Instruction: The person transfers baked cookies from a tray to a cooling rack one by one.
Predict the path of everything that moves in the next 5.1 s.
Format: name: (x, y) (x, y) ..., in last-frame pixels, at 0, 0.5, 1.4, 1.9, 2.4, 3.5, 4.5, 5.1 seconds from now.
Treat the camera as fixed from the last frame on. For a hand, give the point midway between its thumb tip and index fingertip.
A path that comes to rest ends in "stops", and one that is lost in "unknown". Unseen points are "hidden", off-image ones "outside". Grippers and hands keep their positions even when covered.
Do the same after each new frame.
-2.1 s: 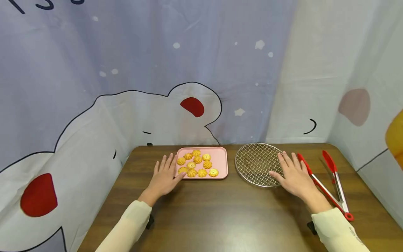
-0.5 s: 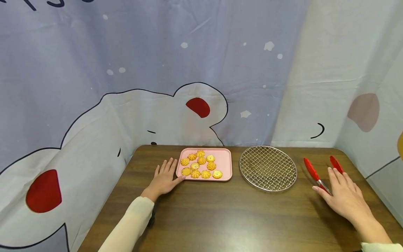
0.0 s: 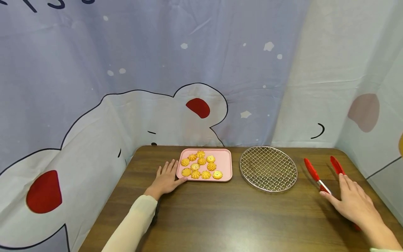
red-tipped metal tongs: (334, 185) (334, 185) (336, 187) (335, 186) (333, 186) (314, 179) (288, 178) (272, 181)
right hand: (327, 180) (332, 185) (334, 204) (334, 204) (335, 200) (312, 181) (285, 179) (270, 180)

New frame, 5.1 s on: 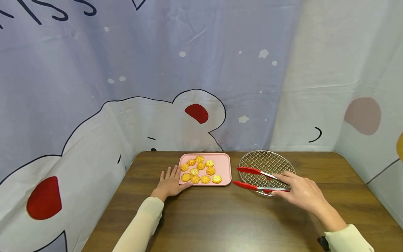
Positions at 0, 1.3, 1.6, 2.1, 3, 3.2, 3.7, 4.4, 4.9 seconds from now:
red-tipped metal tongs: (268, 182) (246, 174) (244, 174) (240, 172) (245, 169) (249, 169) (262, 167) (278, 166) (284, 163)
pale yellow round cookie: (217, 179) (217, 179) (217, 179) (217, 179) (219, 174) (222, 173) (236, 169) (251, 165) (258, 161)
right hand: (269, 183) (248, 174) (246, 173) (243, 171) (247, 168) (251, 168) (265, 167) (281, 167) (287, 165)

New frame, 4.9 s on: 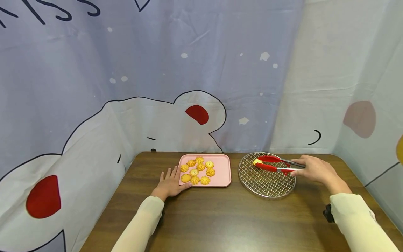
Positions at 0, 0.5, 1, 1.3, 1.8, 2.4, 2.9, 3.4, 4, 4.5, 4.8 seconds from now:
red-tipped metal tongs: (283, 165) (284, 165) (284, 166) (281, 165) (267, 165) (254, 168) (247, 170) (242, 171) (238, 172) (236, 172) (235, 172)
right hand: (286, 166) (286, 167) (288, 167) (283, 166) (270, 166) (257, 169) (250, 170) (245, 171) (240, 171) (238, 172) (237, 173)

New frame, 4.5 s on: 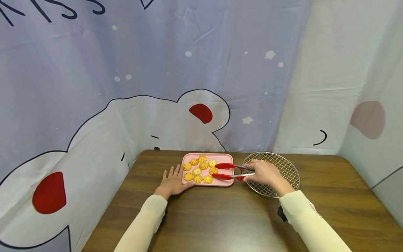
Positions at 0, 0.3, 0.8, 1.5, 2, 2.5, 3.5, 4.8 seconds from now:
red-tipped metal tongs: (239, 172) (238, 172) (239, 173) (248, 172) (255, 173) (262, 172) (273, 174) (280, 176)
golden swirl cookie: (213, 171) (213, 171) (215, 171) (222, 169) (229, 168) (237, 166) (247, 168) (253, 169)
right hand: (241, 171) (240, 172) (241, 173) (251, 172) (259, 174) (266, 173) (276, 176) (283, 178)

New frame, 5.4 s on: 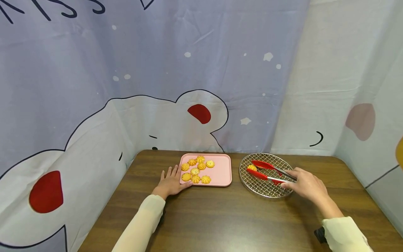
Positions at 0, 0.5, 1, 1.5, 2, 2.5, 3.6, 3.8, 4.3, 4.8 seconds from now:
red-tipped metal tongs: (276, 175) (265, 172) (252, 169) (244, 167) (238, 167) (233, 166) (234, 166) (237, 167) (243, 168) (250, 170)
pale yellow round cookie: (210, 164) (210, 164) (210, 164) (210, 164) (210, 164) (210, 164) (213, 163) (216, 163) (221, 164) (227, 163)
right hand: (278, 177) (267, 173) (255, 170) (246, 168) (239, 167) (234, 167) (237, 167) (239, 168) (245, 169) (254, 171)

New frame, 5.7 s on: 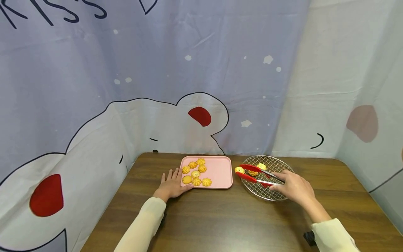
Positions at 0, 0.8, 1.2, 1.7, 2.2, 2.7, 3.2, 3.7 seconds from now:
red-tipped metal tongs: (264, 177) (271, 182) (273, 184) (276, 186) (271, 184) (257, 180) (242, 176) (234, 174)
pale yellow round cookie: (239, 170) (246, 175) (248, 177) stops
right hand: (267, 179) (274, 184) (277, 187) (280, 189) (275, 187) (262, 182) (246, 178) (237, 174)

